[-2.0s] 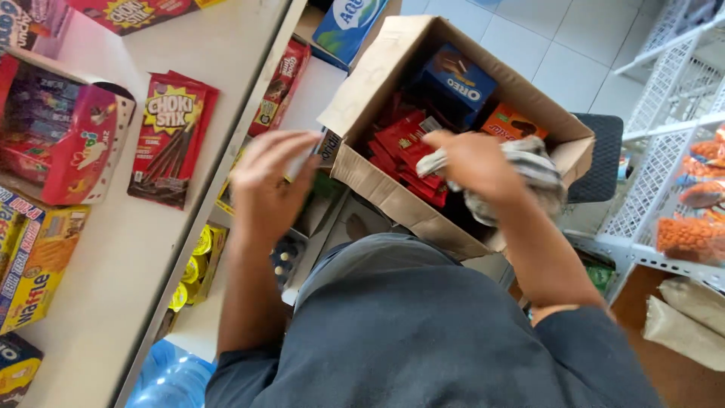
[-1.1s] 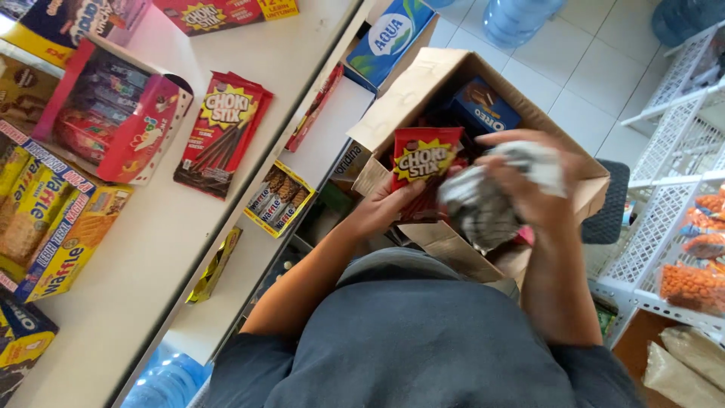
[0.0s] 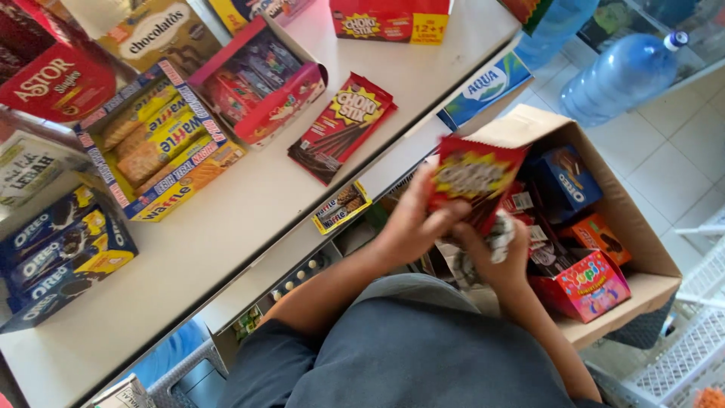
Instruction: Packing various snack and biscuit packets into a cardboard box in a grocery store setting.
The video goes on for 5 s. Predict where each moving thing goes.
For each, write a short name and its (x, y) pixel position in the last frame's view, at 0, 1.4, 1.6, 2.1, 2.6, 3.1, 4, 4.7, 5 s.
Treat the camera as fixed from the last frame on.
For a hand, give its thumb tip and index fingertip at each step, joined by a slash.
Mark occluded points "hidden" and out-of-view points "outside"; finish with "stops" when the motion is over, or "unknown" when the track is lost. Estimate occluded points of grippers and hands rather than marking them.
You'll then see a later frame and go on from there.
checkered grey-white cloth: (481, 249) (564, 255) (525, 244) (518, 194) (523, 216) (464, 243) (560, 253) (527, 229) (544, 247)
red Choki Stix packet: (470, 187) (335, 118) (335, 118) (335, 118) (335, 118) (335, 118) hidden hidden hidden
red Choki Stix packet: hidden (467, 204) (503, 208) (477, 224) (414, 171) (437, 177) (359, 116) stops
red Choki Stix packet: hidden hidden hidden hidden hidden hidden (466, 202) (522, 193) (493, 212)
left hand: (461, 208)/(458, 167) (442, 202)/(448, 182) (471, 209)/(472, 170) (473, 196)/(495, 198) (405, 166)/(422, 163) (435, 185)/(426, 155) (299, 129)/(294, 107) (459, 206)/(462, 163) (476, 224)/(485, 209)
right hand: (452, 230)/(458, 216) (485, 224)/(484, 227) (520, 223)/(539, 231) (511, 202)/(518, 173) (504, 232)/(492, 214) (440, 233)/(468, 202) (487, 216)/(483, 211) (523, 202)/(524, 193) (560, 217)/(560, 216)

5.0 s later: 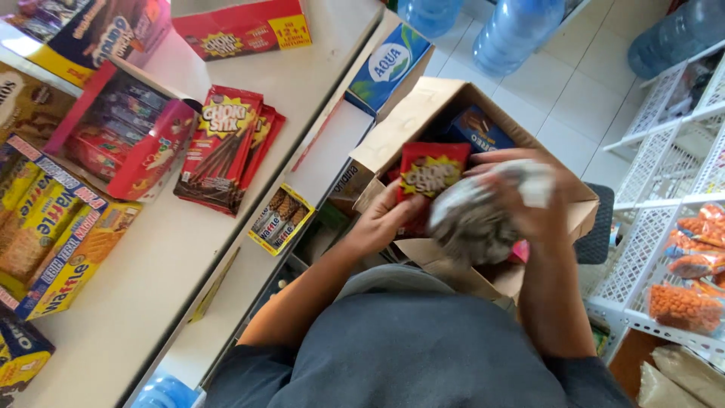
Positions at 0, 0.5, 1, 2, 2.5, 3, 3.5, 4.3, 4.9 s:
checkered grey-white cloth: (481, 213) (411, 185) (405, 223) (521, 210) (505, 194) (477, 230) (421, 171) (432, 233) (500, 182)
red Choki Stix packet: (429, 185) (347, 147) (356, 187) (238, 132) (238, 132) (238, 132) (238, 132) (238, 132) hidden
red Choki Stix packet: hidden hidden hidden (428, 172) (416, 177) (438, 198) (395, 161) (399, 178) (238, 116)
left hand: (415, 201)/(425, 180) (336, 156)/(365, 132) (355, 185)/(346, 162) (200, 150)/(183, 124) (318, 180)/(317, 169) (409, 217)/(410, 173) (371, 161)/(406, 153) (374, 174)/(384, 145) (206, 137)/(188, 110)
right hand: (492, 180)/(493, 177) (404, 241)/(383, 230) (383, 216)/(391, 179) (536, 196)/(514, 160) (432, 205)/(428, 191) (460, 203)/(462, 199) (410, 192)/(390, 179) (418, 218)/(435, 191) (525, 154)/(529, 158)

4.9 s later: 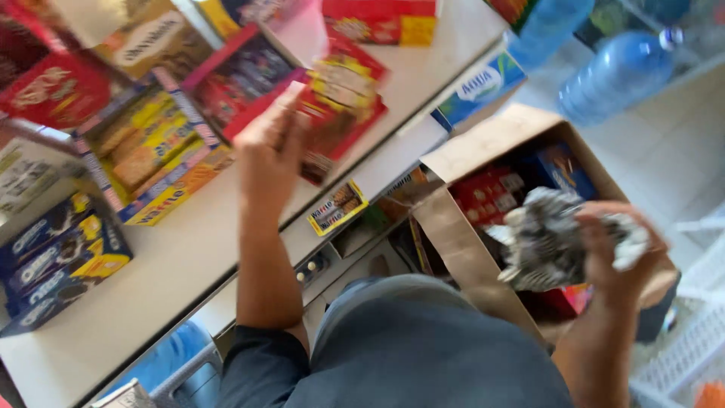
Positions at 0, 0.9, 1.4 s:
checkered grey-white cloth: (552, 238) (535, 243) (531, 262)
red Choki Stix packet: (489, 190) (470, 197) (522, 213)
left hand: (303, 114)/(298, 86) (371, 172)/(372, 153) (479, 254)/(492, 175)
right hand: (586, 218)/(589, 223) (467, 207)/(469, 205) (545, 227)/(549, 211)

